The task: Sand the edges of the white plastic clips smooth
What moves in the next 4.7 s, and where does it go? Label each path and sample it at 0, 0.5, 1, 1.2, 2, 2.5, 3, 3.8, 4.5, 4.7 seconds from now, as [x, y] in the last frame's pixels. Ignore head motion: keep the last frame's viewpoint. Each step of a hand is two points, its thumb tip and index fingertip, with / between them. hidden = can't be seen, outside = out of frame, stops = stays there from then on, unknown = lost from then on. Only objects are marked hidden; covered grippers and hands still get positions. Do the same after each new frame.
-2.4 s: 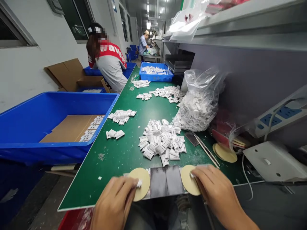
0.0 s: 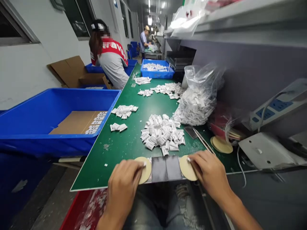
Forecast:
white plastic clip: [144, 164] [141, 166] [117, 194] [128, 183] [133, 172] [136, 154] [138, 178] [146, 154] [151, 138] hidden
white plastic clip: [189, 160] [186, 161] [206, 177] [205, 173] [200, 156] [197, 148] [196, 169] [180, 152] [167, 139] hidden
left hand: [139, 174]/[141, 175] [138, 172]/[139, 172] [121, 193]/[121, 189] [125, 186]/[126, 175] [138, 175]/[138, 172] [139, 162]/[137, 162] [140, 174]/[139, 174] [164, 185]/[160, 181] [154, 139]/[152, 138] [127, 122]/[130, 119]
right hand: [193, 167]/[190, 168] [192, 164]/[189, 166] [206, 181]/[205, 173] [210, 176]/[204, 169] unknown

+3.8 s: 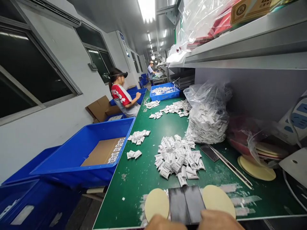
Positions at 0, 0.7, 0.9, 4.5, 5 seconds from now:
white plastic clip: [161, 181] [165, 160] hidden hidden hidden
white plastic clip: [198, 177] [181, 162] hidden hidden hidden
left hand: [186, 222]/[181, 216] [167, 162]/[166, 160] [141, 146]/[143, 143] unknown

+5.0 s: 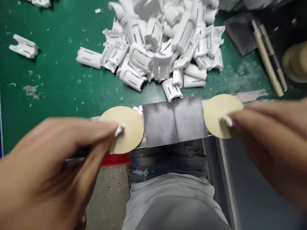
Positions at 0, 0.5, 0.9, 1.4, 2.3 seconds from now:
white plastic clip: hidden [164, 116] [166, 131] hidden [170, 121]
white plastic clip: hidden [186, 118] [186, 132] [186, 127] [185, 118]

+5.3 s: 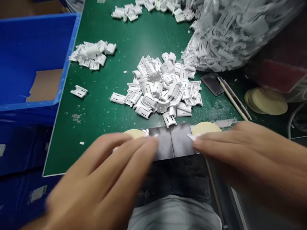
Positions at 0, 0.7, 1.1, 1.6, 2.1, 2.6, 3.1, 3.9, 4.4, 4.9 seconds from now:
white plastic clip: [192, 137] [184, 124] hidden hidden hidden hidden hidden hidden hidden hidden
white plastic clip: [79, 92] [79, 92] [76, 97] [70, 104] [125, 150] [127, 156] [129, 162] [133, 147] [136, 138] [136, 148]
white plastic clip: [118, 98] [118, 98] [118, 98] [109, 99] [216, 133] [208, 134] [209, 150] [238, 146] [203, 126] [204, 141]
right hand: [210, 158]/[195, 158] [186, 127]/[184, 125] [168, 92]/[160, 81] [109, 97]/[113, 103] [217, 136]/[204, 124] [221, 142]/[210, 133] [215, 139]/[209, 136] [240, 153]/[240, 140] [216, 138]/[210, 133] [214, 141]/[209, 136]

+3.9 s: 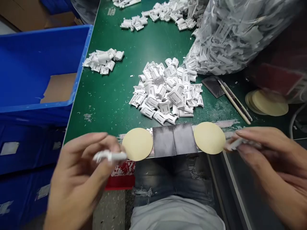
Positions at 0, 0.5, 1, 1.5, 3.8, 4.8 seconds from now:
white plastic clip: [139, 143] [142, 134] [141, 144] [168, 145] hidden [139, 150]
white plastic clip: [238, 144] [205, 125] [206, 139] [182, 145] [242, 144] [213, 147]
right hand: [240, 150]/[239, 137] [218, 136]/[212, 132] [215, 139]/[211, 134] [191, 140]/[185, 137] [243, 153]/[241, 134] [224, 137]/[211, 134]

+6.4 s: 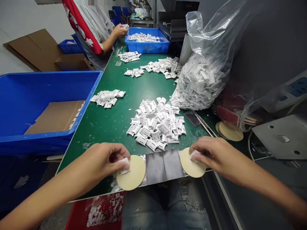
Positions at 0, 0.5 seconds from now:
white plastic clip: [124, 166] [124, 144]
white plastic clip: [195, 155] [194, 134]
left hand: [129, 162]/[125, 162] [136, 154]/[130, 151]

